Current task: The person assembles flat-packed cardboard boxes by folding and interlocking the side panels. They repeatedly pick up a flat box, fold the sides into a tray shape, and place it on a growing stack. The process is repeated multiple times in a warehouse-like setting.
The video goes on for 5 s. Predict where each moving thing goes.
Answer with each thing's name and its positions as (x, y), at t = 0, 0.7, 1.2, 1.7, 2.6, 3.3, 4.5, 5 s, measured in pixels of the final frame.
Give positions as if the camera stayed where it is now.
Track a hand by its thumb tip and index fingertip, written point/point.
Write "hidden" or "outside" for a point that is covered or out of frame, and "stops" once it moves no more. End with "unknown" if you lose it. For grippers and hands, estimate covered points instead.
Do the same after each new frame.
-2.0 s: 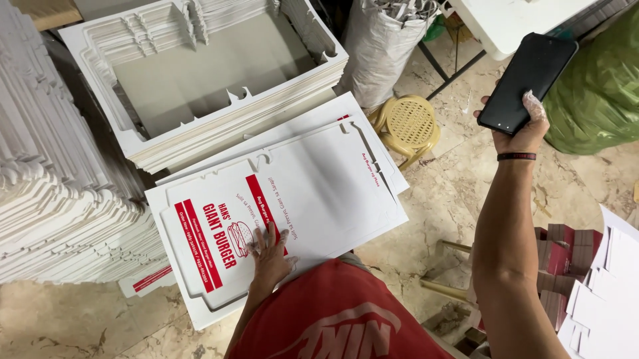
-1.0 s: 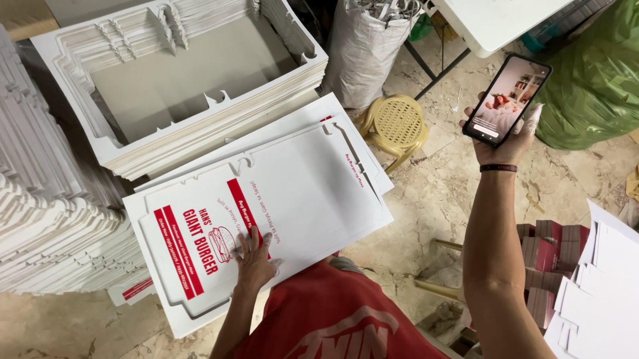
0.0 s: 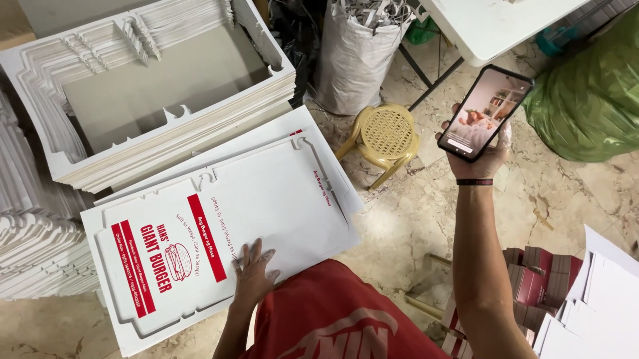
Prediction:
black smartphone: (485, 113) (473, 121) (453, 124) (459, 136) (481, 213) outside outside outside
printed die-cut burger box sheets: (222, 234) (220, 233) (220, 237) (221, 235) (220, 233) (230, 223) (218, 228) (219, 222)
left hand: (277, 272)/(272, 251) (275, 276)/(272, 253) (273, 277)/(272, 256) (273, 274)/(275, 256) (255, 282)/(243, 252) (261, 288)/(246, 262) (336, 232)/(335, 196) (331, 226)/(333, 195)
right hand: (506, 121)/(479, 110) (490, 125)/(450, 111) (432, 133)/(430, 116) (457, 137)/(432, 128) (500, 213)/(463, 201) outside (358, 223)/(368, 223) (345, 225)/(360, 229)

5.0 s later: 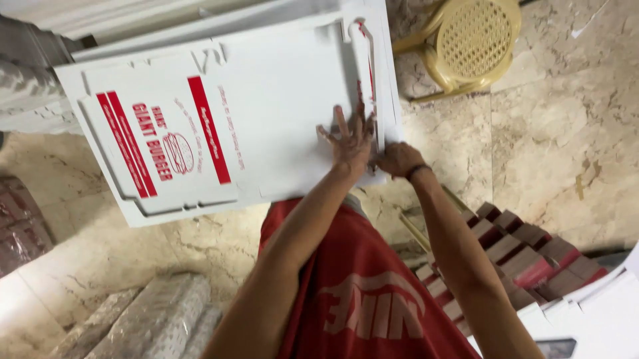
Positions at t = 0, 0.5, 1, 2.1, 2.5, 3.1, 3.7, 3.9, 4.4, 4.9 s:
printed die-cut burger box sheets: (228, 120) (229, 120) (237, 123) (246, 126) (250, 126) (250, 123) (234, 132) (233, 133) (249, 131) (257, 126)
left hand: (356, 162)/(371, 124) (364, 161)/(368, 122) (342, 159)/(351, 141) (354, 167)/(373, 133) (355, 166)/(374, 133) (144, 177)/(107, 172) (135, 183)/(117, 168) (133, 185)/(118, 172) (148, 210)/(134, 198) (267, 199)/(268, 153)
right hand: (373, 162)/(387, 169) (368, 161)/(385, 179) (403, 179)/(366, 187) (370, 170)/(374, 170) (379, 173)/(377, 173) (389, 145)/(395, 145) (389, 157)/(414, 145) (394, 162)/(422, 163) (292, 177)/(301, 176) (250, 190)/(268, 207)

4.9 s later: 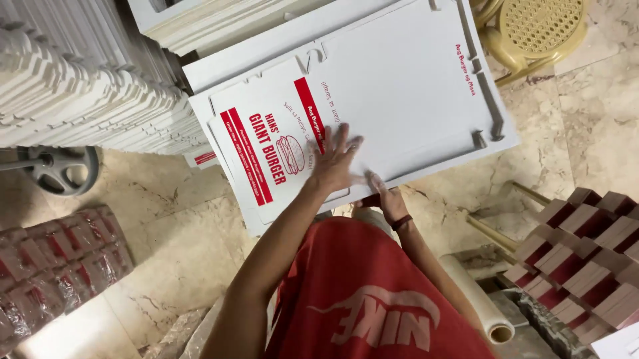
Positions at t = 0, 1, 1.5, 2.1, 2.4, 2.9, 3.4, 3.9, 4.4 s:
printed die-cut burger box sheets: (349, 108) (340, 109) (334, 106) (343, 107) (335, 111) (330, 116) (340, 117) (341, 119) (334, 119)
left hand: (361, 182)/(359, 136) (339, 155)/(367, 123) (324, 167)/(352, 138) (319, 171)/(329, 141) (243, 188)/(218, 181) (246, 194)/(246, 196) (243, 191)/(246, 202) (238, 194)/(229, 196) (242, 193)/(229, 195)
right hand: (353, 168)/(361, 191) (362, 182)/(360, 174) (356, 173)/(350, 191) (358, 180)/(358, 174) (431, 176)/(436, 186) (483, 97)/(488, 95) (475, 48)/(488, 54) (474, 57)/(491, 56) (470, 67)/(471, 60)

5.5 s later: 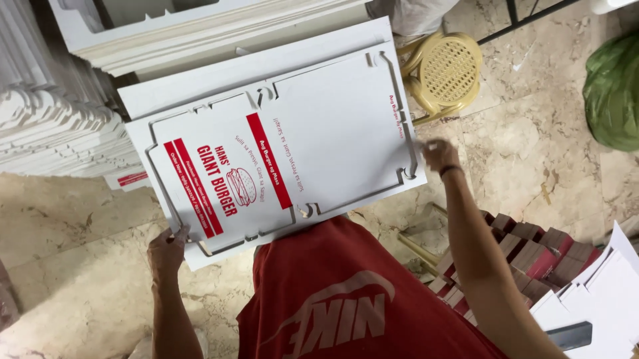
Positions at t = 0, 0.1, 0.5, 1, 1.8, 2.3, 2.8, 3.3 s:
printed die-cut burger box sheets: (278, 158) (277, 157) (280, 159) (280, 157) (294, 146) (294, 146) (299, 150) (278, 142)
white cardboard offcut frame: hidden hidden hidden hidden (291, 143) (293, 125) (302, 149) (293, 130)
left hand: (187, 229)/(174, 230) (188, 229)/(175, 230) (189, 228)/(176, 228) (181, 221)/(171, 225) (133, 215)/(132, 218) (99, 234)/(102, 261) (184, 220)/(183, 226) (140, 201)/(137, 204)
right hand: (420, 142)/(423, 142) (424, 157)/(427, 157) (418, 147)/(420, 142) (399, 115)/(409, 110) (419, 90)/(424, 89) (432, 74)/(438, 74) (407, 98)/(407, 93) (422, 75)/(429, 69)

